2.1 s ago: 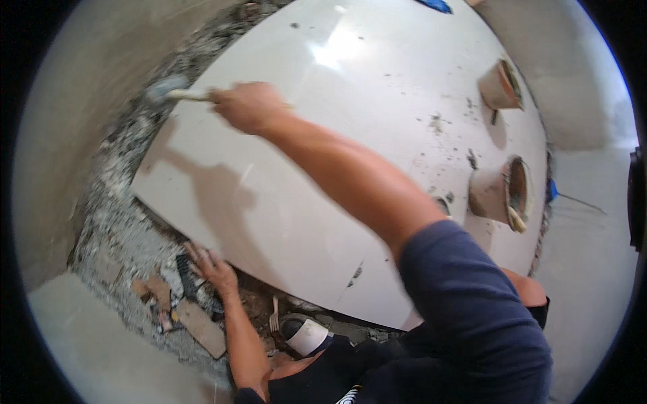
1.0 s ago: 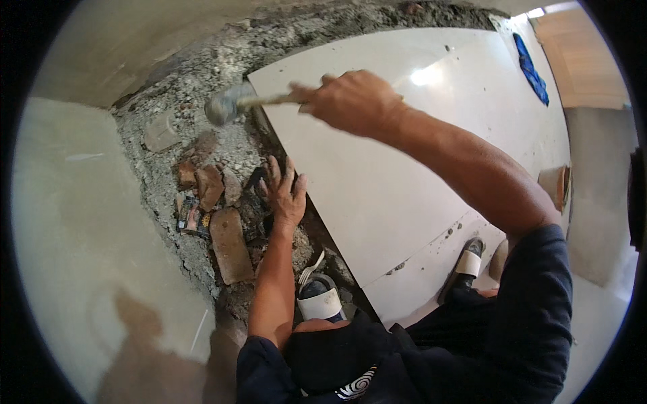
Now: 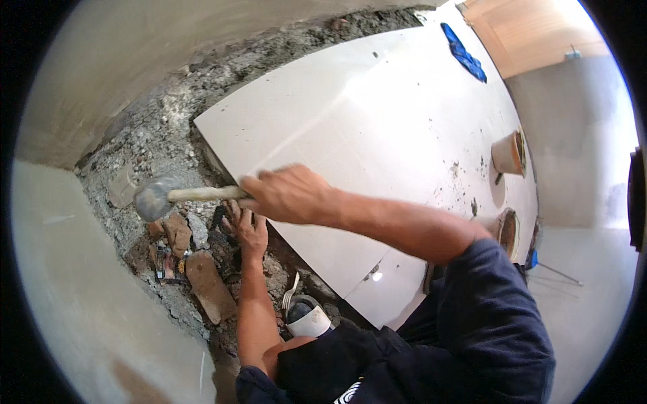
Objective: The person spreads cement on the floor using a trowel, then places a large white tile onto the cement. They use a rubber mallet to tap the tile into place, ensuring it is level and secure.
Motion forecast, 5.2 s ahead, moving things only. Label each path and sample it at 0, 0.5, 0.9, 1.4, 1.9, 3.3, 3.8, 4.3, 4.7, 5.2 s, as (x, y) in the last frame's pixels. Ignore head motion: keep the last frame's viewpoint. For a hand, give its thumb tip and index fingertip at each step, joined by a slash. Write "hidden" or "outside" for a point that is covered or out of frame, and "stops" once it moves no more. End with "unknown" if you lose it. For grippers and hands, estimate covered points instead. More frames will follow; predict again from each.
rubber mallet with wooden handle: (182, 195) (388, 148) (403, 174) (403, 189) (393, 194) (408, 176) (393, 201) (393, 190) (407, 180) (414, 175)
left hand: (259, 209)/(246, 194) (235, 205)/(218, 189) (257, 213)/(226, 194) (344, 288)/(327, 246) (343, 291)/(329, 248) (309, 72)/(281, 57) (305, 74)/(280, 56) (344, 131)/(340, 103) (358, 276)/(362, 242) (337, 239)/(322, 190)
right hand: (248, 204)/(260, 191) (398, 182)/(402, 188) (409, 207)/(413, 211) (405, 217)/(405, 227) (398, 228)/(400, 232) (431, 199)/(432, 202) (412, 218)/(414, 218) (418, 214)/(424, 218) (422, 207)/(425, 216) (417, 211)/(417, 223)

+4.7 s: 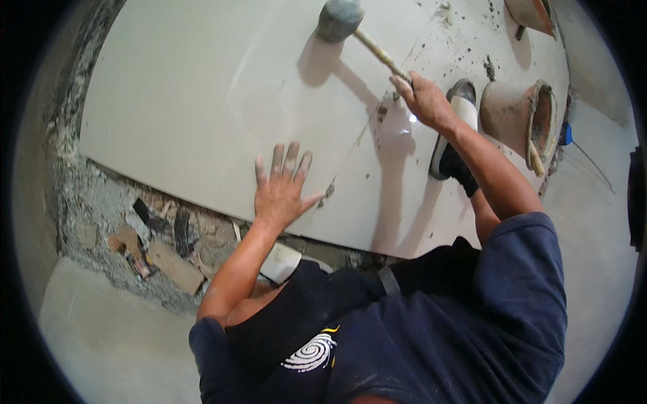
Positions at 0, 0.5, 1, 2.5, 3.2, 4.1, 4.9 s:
rubber mallet with wooden handle: (365, 41) (360, 40) (336, 116) (298, 82) (305, 49) (375, 78) (375, 78)
steel trowel with wooden handle: (534, 156) (534, 156) (534, 156) (534, 156) (534, 156) (527, 139) hidden
left hand: (319, 196)/(309, 154) (269, 165)/(219, 119) unknown
right hand: (393, 80)/(407, 91) (381, 91)/(391, 105) (361, 146)/(375, 153) (323, 123)/(341, 132) (345, 82)/(369, 89) (527, 147)/(533, 148) unknown

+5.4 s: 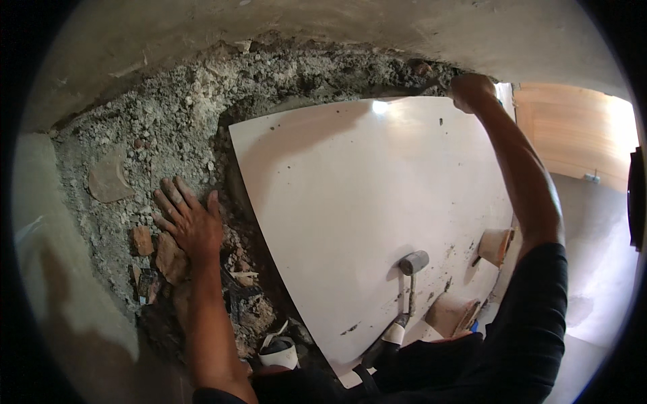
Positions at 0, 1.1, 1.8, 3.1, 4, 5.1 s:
rubber mallet with wooden handle: (412, 281) (412, 281) (412, 281) (412, 281) (412, 281) (415, 263)
steel trowel with wooden handle: (445, 89) (235, 187) (299, 321) (263, 356) (463, 329) (457, 336)
metal fork: (275, 333) (275, 333) (275, 333) (175, 329) hidden hidden
right hand: (461, 96)/(460, 94) (298, 199)/(301, 171) (328, 339)/(329, 324) (310, 364)/(306, 346) (461, 328)/(466, 325) (414, 287)/(404, 288)

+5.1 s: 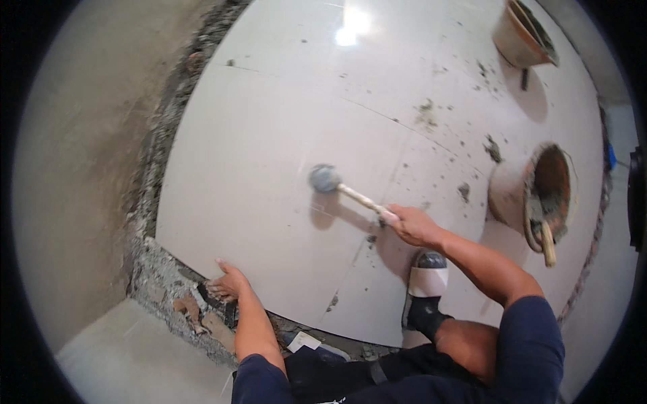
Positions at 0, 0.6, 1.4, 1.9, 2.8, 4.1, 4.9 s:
rubber mallet with wooden handle: (349, 192) (356, 178) (178, 109) (185, 109) (190, 130) (289, 186) (287, 187)
left hand: (220, 256)/(208, 278) (225, 263)/(214, 281) (264, 218)/(236, 206) (226, 227)/(195, 226) (189, 247)/(184, 254) stops
right hand: (383, 215)/(389, 219) (394, 200)/(405, 202) (205, 118)/(196, 109) (203, 120)/(207, 118) (216, 158)/(214, 138) (320, 224)/(329, 209) (317, 225)/(327, 216)

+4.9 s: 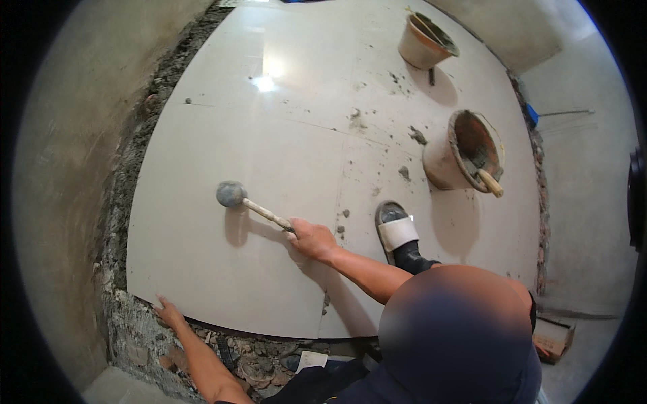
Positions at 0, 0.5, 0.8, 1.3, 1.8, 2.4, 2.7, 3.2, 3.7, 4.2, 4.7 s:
rubber mallet with wooden handle: (253, 206) (263, 204) (270, 200) (284, 209) (277, 84) (226, 18) (228, 14) (233, 13) (241, 49) (151, 138) (150, 133)
left hand: (158, 294)/(154, 306) (161, 294)/(157, 305) (164, 293)/(156, 305) (208, 199)/(187, 193) (238, 124)/(221, 116) (245, 141)/(229, 130) (244, 142)/(229, 130) (246, 139)/(230, 127) (240, 119)/(225, 110) (206, 302)/(178, 315) (199, 293)/(177, 306)
right hand: (287, 235)/(294, 226) (294, 233)/(298, 224) (297, 233)/(302, 220) (304, 238)/(305, 213) (297, 111)/(299, 103) (238, 20)/(236, 17) (239, 17)/(237, 15) (241, 14)/(242, 11) (266, 59)/(272, 60) (165, 148)/(159, 138) (167, 148)/(168, 132)

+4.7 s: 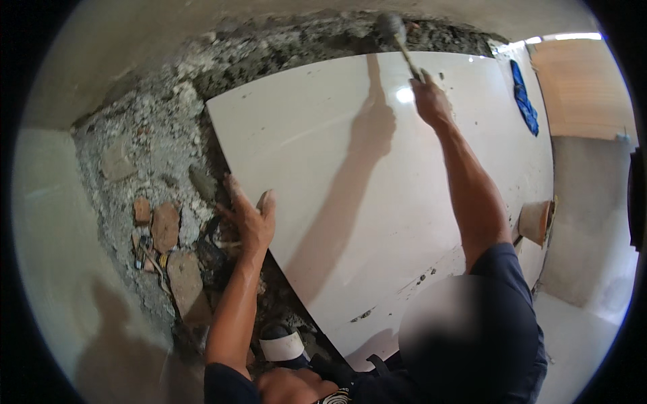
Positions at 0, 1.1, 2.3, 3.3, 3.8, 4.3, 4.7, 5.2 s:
rubber mallet with wooden handle: (402, 48) (432, 209) (377, 223) (348, 256) (362, 243) (316, 165) (314, 126) (346, 186)
left hand: (271, 195)/(229, 177) (299, 240)/(260, 199) (267, 260)/(243, 208) (266, 277)/(237, 219) (279, 271)/(246, 215) unknown
right hand: (412, 83)/(419, 73) (442, 253)/(444, 258) (391, 273)/(398, 275) (450, 197)/(466, 196) (370, 273)/(379, 255) (335, 203)/(346, 200) (328, 187)/(340, 189) (347, 216)/(357, 214)

